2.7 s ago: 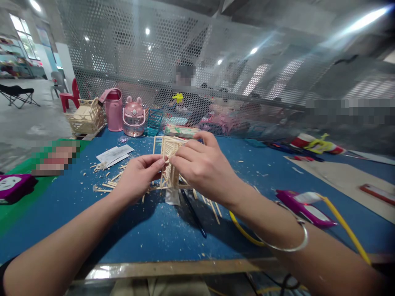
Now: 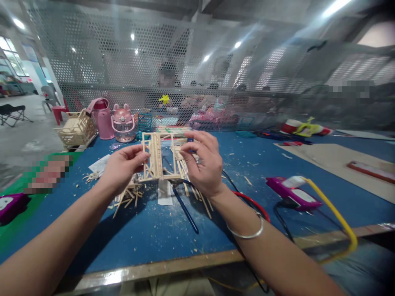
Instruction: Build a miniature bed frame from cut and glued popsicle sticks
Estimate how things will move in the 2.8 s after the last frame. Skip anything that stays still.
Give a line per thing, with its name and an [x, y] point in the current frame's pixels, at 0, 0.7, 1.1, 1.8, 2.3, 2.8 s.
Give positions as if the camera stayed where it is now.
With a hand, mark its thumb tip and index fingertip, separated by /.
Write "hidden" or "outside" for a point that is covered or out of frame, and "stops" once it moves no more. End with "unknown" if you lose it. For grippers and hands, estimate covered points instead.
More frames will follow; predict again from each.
miniature wooden stick bed frame: [158, 157] [153, 153] [151, 150] stops
blue-handled cutting pliers: [185, 198] [185, 198] [185, 198] [184, 196] [183, 152] [174, 156]
small wooden stick piece: [177, 149] [182, 149] [169, 157] [156, 167] [161, 170] hidden
left hand: [153, 153]/[151, 149] [157, 154]/[164, 155] [166, 155]/[168, 157] [160, 168]/[157, 170] [165, 172]/[163, 176] [181, 186]/[179, 193]
right hand: [182, 149]/[179, 151] [185, 149]/[184, 152] [174, 161]/[172, 164] [175, 196]/[186, 198] [193, 153]/[198, 158] [174, 184]/[162, 161]

